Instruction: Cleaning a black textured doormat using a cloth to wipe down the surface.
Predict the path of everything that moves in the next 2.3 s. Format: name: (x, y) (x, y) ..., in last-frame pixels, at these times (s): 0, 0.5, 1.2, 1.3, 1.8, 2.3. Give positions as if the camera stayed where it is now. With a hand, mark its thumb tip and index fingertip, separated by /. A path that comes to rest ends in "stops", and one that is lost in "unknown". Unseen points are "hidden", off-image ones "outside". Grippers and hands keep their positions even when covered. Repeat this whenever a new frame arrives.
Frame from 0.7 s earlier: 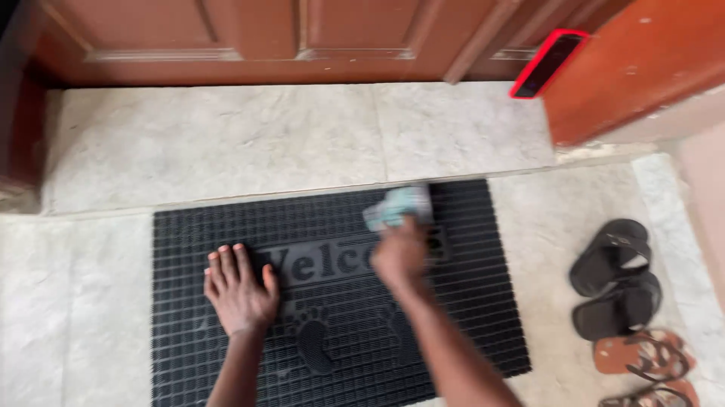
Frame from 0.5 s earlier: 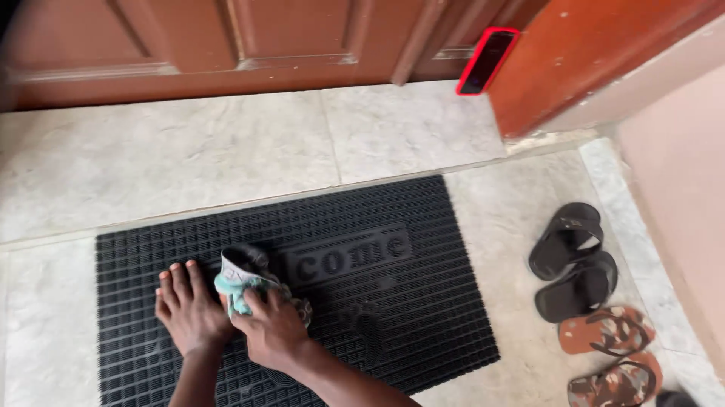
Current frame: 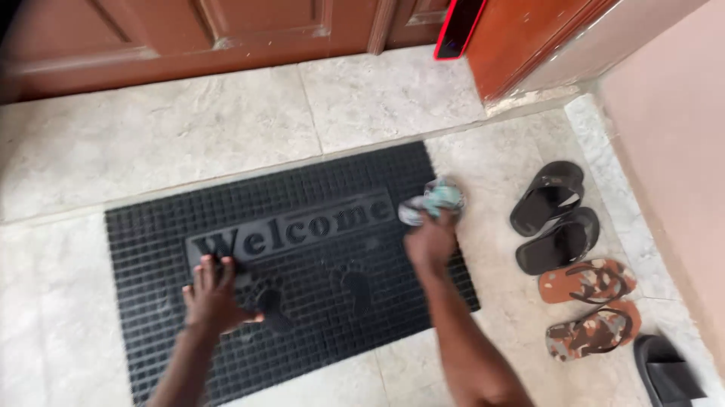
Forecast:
teal and white cleaning cloth: (433, 202) (383, 246) (353, 306) (429, 272) (169, 393) (364, 331)
left hand: (260, 317)/(223, 254) (263, 336)/(230, 265) (173, 383)/(171, 295) (165, 382)/(166, 296) (163, 338)/(160, 296) (161, 343)/(158, 296)
right hand: (413, 237)/(415, 216) (390, 259)/(394, 250) (369, 314)/(369, 302) (425, 293)/(421, 274) outside (350, 356)/(346, 331)

